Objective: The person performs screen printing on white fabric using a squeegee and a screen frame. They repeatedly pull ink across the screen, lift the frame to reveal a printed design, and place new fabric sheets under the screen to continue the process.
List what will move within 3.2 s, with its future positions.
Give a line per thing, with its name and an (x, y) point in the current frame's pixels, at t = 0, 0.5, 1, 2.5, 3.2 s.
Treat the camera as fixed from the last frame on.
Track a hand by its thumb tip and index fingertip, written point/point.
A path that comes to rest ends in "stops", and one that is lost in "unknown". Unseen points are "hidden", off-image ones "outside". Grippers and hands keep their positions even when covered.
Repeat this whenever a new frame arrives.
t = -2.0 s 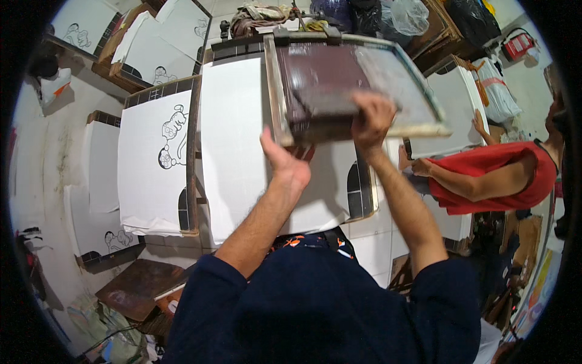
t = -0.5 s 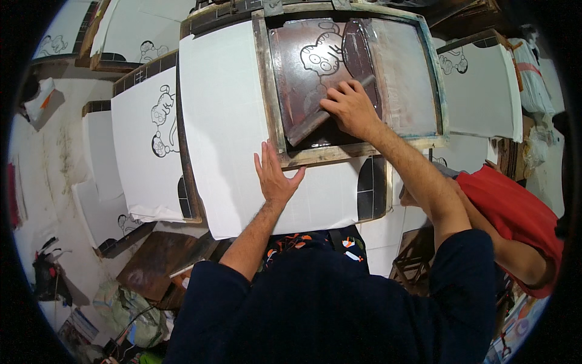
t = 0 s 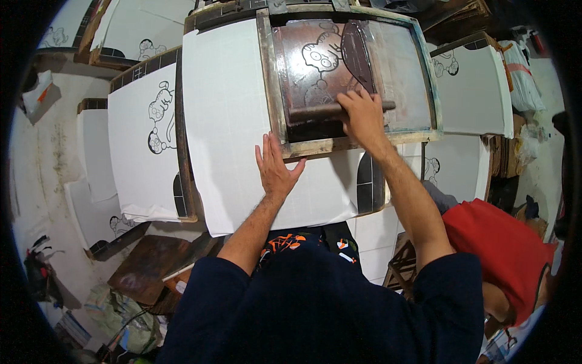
ink-stained squeegee: (341, 110) (324, 33) (325, 34) (338, 137) (339, 111)
right hand: (344, 116)/(339, 103) (322, 40)/(321, 25) (328, 40)/(321, 29) (343, 144)/(337, 133) (347, 119)/(338, 100)

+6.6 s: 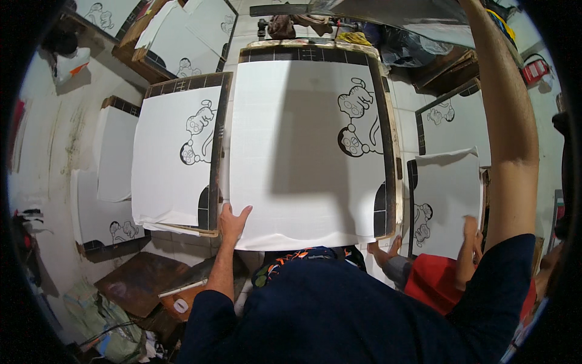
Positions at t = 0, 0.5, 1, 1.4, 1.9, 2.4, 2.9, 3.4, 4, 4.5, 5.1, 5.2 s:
wooden screen printing frame: (391, 16) (398, 40) (405, 69) (408, 96) (372, 121) (367, 124) (369, 123) (365, 127) (368, 128) (370, 125) stops
ink-stained squeegee: hidden hidden hidden (392, 89) (367, 110) (350, 73) (361, 140) (363, 78) (369, 106) (367, 138) (358, 79) (351, 70)
left hand: (248, 207)/(233, 211) (249, 207)/(232, 208) (250, 203)/(228, 199) (318, 135)/(341, 126) (327, 190)/(302, 169) (327, 195)/(307, 168) (327, 193)/(307, 167) (323, 198)/(302, 171) (319, 191)/(302, 166) (322, 189)/(305, 163) (329, 196)/(309, 170) (329, 199)/(307, 172)

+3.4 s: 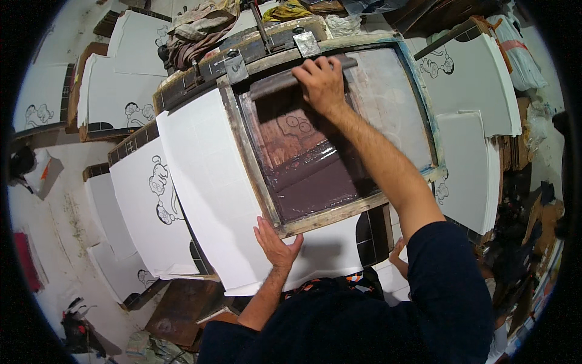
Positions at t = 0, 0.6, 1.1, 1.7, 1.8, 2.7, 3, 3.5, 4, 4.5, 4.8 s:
ink-stained squeegee: (303, 77) (323, 113) (327, 170) (296, 83) (284, 69) (331, 204) (331, 207) (325, 177) (336, 189) (311, 131) (283, 66)
right hand: (304, 82)/(299, 74) (322, 109)/(321, 103) (329, 166)/(330, 150) (302, 90)/(297, 81) (290, 76)/(286, 66) (334, 206)/(329, 200) (332, 205)/(328, 202) (328, 185)/(324, 173) (341, 198)/(338, 184) (324, 132)/(311, 123) (294, 68)/(288, 58)

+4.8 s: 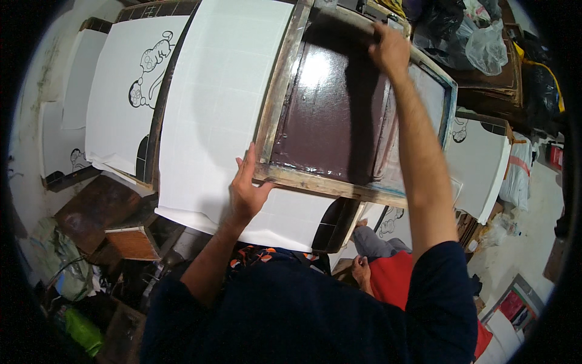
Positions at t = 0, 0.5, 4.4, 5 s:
wooden screen printing frame: (356, 107) (363, 113) (356, 122) (351, 113)
ink-stained squeegee: (364, 33) (349, 165) (339, 138) (352, 52)
left hand: (271, 181)/(251, 144) (275, 175)/(255, 131) (260, 172)/(249, 164) (271, 185)/(248, 152)
right hand: (371, 42)/(373, 32) (350, 182)/(361, 162) (340, 154)/(343, 135) (351, 61)/(356, 48)

